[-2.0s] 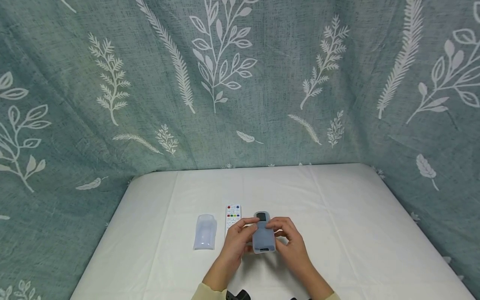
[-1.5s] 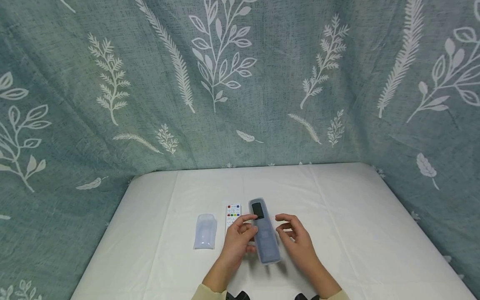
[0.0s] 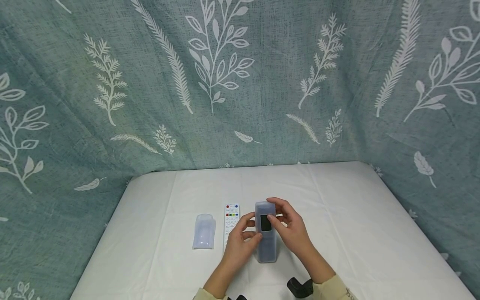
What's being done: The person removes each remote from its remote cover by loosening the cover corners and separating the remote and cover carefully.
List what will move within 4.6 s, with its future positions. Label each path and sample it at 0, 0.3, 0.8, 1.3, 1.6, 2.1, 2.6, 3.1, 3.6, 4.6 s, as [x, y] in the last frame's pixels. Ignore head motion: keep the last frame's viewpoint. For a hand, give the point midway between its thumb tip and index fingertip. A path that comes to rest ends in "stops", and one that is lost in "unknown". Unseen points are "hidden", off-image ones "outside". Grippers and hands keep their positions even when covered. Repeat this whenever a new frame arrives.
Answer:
left hand: [265, 221] [266, 211] [270, 209] [271, 211] stops

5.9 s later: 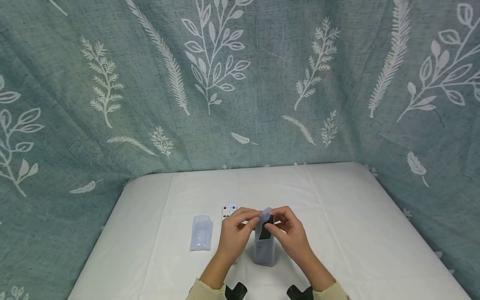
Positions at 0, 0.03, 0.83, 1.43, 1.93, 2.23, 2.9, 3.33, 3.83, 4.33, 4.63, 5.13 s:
translucent silicone remote cover: [264, 242] [264, 242] [264, 242] [264, 242] [264, 242] [264, 242] [264, 244] [264, 244] [265, 244] [265, 248] [264, 251] [265, 253]
left hand: [266, 213] [266, 214] [265, 213] [264, 212] [262, 210] [261, 209] [259, 210] [259, 211] [264, 216] [272, 228] [272, 232] [272, 235]
right hand: [272, 217] [272, 218] [272, 219] [272, 219] [272, 219] [272, 219] [272, 221] [271, 221] [271, 223] [273, 230] [274, 233] [274, 235]

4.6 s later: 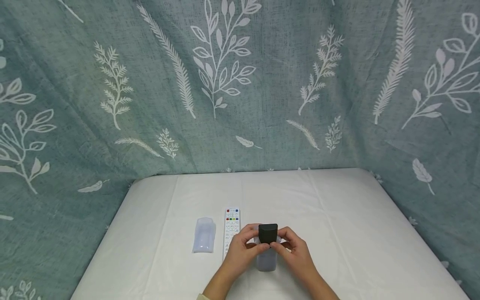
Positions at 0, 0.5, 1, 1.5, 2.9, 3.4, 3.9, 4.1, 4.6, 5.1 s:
translucent silicone remote cover: [266, 253] [267, 255] [267, 255] [267, 257] [267, 258] [266, 258] [266, 258] [264, 258] [258, 242] [252, 231]
left hand: [275, 235] [275, 238] [274, 239] [274, 242] [273, 250] [271, 251] [271, 251] [270, 249] [267, 241] [256, 232]
right hand: [276, 236] [276, 238] [276, 239] [276, 240] [276, 247] [275, 249] [274, 247] [273, 245] [275, 238] [280, 225]

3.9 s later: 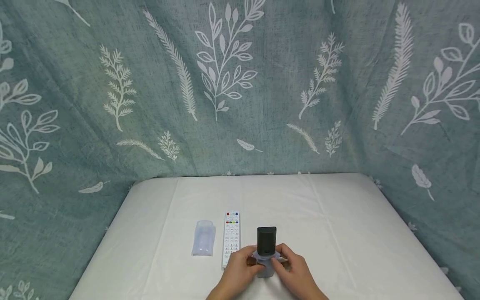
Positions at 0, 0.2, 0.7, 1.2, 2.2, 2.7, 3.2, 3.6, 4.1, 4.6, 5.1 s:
black remote control: [266, 249] [267, 249] [272, 243] [268, 237] [262, 236] [262, 241] [261, 244] [259, 246] [259, 246] [259, 244] [259, 242]
translucent silicone remote cover: [265, 262] [264, 261] [258, 245] [253, 233] [249, 233] [252, 236] stops
left hand: [271, 254] [270, 252] [267, 244] [256, 235] [253, 232] [257, 238] [259, 227] [263, 228] [265, 234] [264, 233] [259, 231]
right hand: [274, 250] [273, 248] [275, 241] [280, 228] [279, 231] [280, 235] stops

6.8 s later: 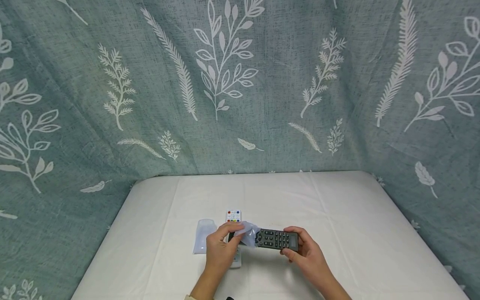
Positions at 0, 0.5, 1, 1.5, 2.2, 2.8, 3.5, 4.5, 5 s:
black remote control: [263, 238] [264, 238] [268, 239] [269, 239] [271, 238] [273, 238] [275, 239] stops
translucent silicone remote cover: [248, 234] [247, 234] [247, 234] [246, 235] [245, 234] [243, 234] [241, 234] [236, 235] [235, 234]
left hand: [250, 227] [249, 227] [245, 227] [244, 227] [242, 226] [242, 226] [239, 226] [236, 226] [235, 225]
right hand: [287, 236] [287, 235] [291, 236] [292, 236] [294, 237] [295, 236] [298, 236] stops

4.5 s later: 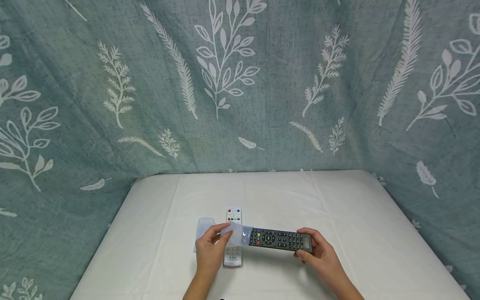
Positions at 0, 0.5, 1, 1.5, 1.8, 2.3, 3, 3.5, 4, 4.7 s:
black remote control: [277, 239] [278, 238] [280, 237] [284, 235] [285, 234] [290, 230] [298, 225] [299, 226] [299, 228] [293, 235]
translucent silicone remote cover: [237, 234] [235, 233] [232, 232] [234, 233] [235, 233] [240, 233] [256, 239] [264, 241] stops
left hand: [236, 225] [236, 225] [231, 223] [232, 223] [235, 223] [240, 224] [259, 227] [270, 227] [273, 225] [272, 224]
right hand: [300, 236] [301, 235] [303, 234] [307, 234] [307, 233] [311, 230] [315, 225] [316, 226] [317, 230] [314, 236]

